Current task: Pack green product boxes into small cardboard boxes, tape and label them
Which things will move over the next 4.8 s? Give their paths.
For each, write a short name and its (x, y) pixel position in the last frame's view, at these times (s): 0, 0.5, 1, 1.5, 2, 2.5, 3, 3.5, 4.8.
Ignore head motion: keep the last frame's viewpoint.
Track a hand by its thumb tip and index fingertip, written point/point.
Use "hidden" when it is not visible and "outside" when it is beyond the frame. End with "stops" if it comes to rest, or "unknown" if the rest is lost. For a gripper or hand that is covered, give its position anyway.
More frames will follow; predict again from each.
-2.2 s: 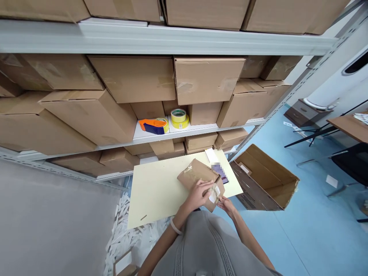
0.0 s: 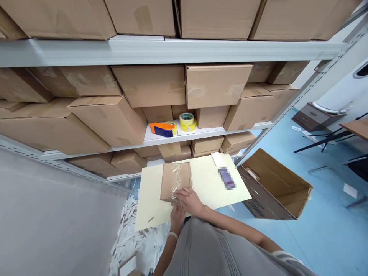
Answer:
small taped cardboard box: (177, 182) (180, 174) stops
strip of white labels: (219, 159) (219, 159) (219, 159) (217, 156) (217, 159) (220, 161) (222, 167) (218, 163) (220, 161)
white adhesive label: hidden hidden hidden hidden hidden hidden (220, 191) (207, 189) (198, 200)
right hand: (180, 200)/(173, 196) (188, 196)/(180, 185) (203, 182)/(199, 171) (217, 163)/(219, 157) (220, 164)/(218, 159) (223, 170)/(221, 176) (212, 185)/(213, 191) (204, 173)/(204, 178) (227, 156)/(226, 161)

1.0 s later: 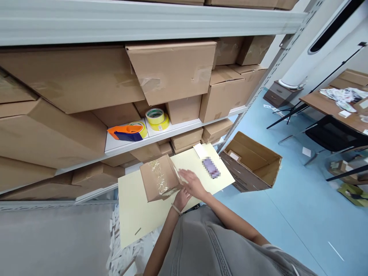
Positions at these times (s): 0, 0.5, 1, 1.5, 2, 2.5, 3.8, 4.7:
strip of white labels: (201, 151) (199, 148) (200, 151) (202, 153) (204, 160) (199, 158) (201, 154) (204, 158)
white adhesive label: hidden hidden hidden hidden (203, 188) (189, 191) (180, 206) (169, 200)
left hand: (187, 183)/(192, 182) (190, 164)/(191, 161) (194, 172)/(195, 172) (197, 167)/(201, 169) unknown
right hand: (185, 183)/(178, 172) (199, 156)/(201, 149) (202, 156)/(200, 152) (205, 164)/(204, 169) (194, 184)/(196, 190) (183, 175)/(185, 179) (205, 152)/(205, 158) (185, 167)/(184, 169)

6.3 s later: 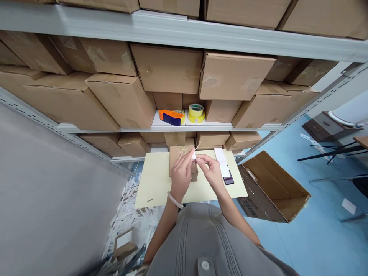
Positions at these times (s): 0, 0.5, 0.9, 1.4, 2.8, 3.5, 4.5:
white adhesive label: (193, 155) (200, 154) (177, 160) (108, 211) outside (80, 244) (188, 162)
left hand: (190, 162)/(195, 150) (194, 163)/(197, 155) (168, 167)/(174, 164) (84, 228)/(95, 216) outside (63, 248)/(60, 239) (196, 173)/(187, 152)
right hand: (196, 159)/(192, 159) (196, 160)/(193, 161) (177, 167)/(175, 170) (140, 191)/(139, 194) (103, 226)/(89, 210) (101, 248)/(81, 226) (189, 175)/(185, 162)

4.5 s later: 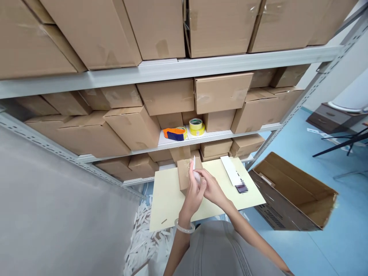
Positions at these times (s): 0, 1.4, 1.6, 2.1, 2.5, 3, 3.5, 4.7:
small taped cardboard box: (186, 174) (186, 174) (186, 174) (186, 174) (186, 174) (186, 174) (186, 174) (199, 177)
left hand: (204, 179)/(194, 162) (182, 171)/(178, 169) (183, 174)/(180, 172) (183, 174)/(181, 172) (184, 175)/(180, 167) (184, 177)/(182, 170) (184, 177)/(181, 171) (191, 175)/(186, 170)
right hand: (199, 184)/(193, 171) (197, 164)/(197, 157) (199, 167)/(198, 161) (198, 169)/(196, 163) (199, 168)/(198, 161) (201, 171)/(198, 166) (201, 173)/(199, 165) (207, 179)/(208, 174)

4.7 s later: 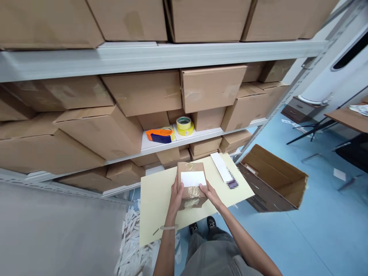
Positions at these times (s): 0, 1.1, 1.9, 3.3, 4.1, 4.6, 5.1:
small taped cardboard box: (192, 184) (273, 183) (271, 159) (249, 165) stops
white adhesive label: (193, 179) (275, 183) (272, 158) (248, 164) stops
left hand: (182, 183)/(177, 176) (320, 192)/(297, 175) (306, 147)/(294, 139) unknown
right hand: (201, 185)/(201, 177) (343, 201)/(342, 188) (323, 156)/(325, 154) outside outside outside outside

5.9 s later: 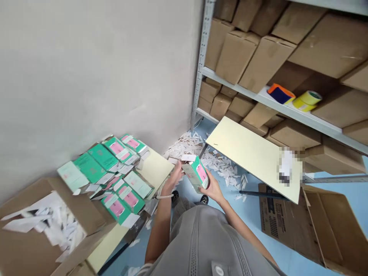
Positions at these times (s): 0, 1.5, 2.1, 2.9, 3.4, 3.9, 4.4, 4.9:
strip of white labels: (286, 162) (286, 162) (285, 161) (294, 152) (291, 153) stops
green and pink product box: (195, 172) (257, 141) (263, 140) (263, 141) (263, 142) (264, 140) (260, 139) (259, 141)
left hand: (180, 161)/(187, 157) (261, 145)/(259, 133) (272, 143)/(267, 134) (271, 143)/(267, 135) (269, 143)/(267, 136) (267, 142)/(268, 135) (261, 130)/(263, 131) (262, 145)/(264, 135)
right hand: (200, 188)/(204, 168) (277, 169)/(279, 168) (287, 161)/(290, 164) (303, 156)/(300, 154) (278, 146)/(275, 146) (269, 142)/(269, 144) (267, 141)/(267, 143) (268, 142)/(266, 141)

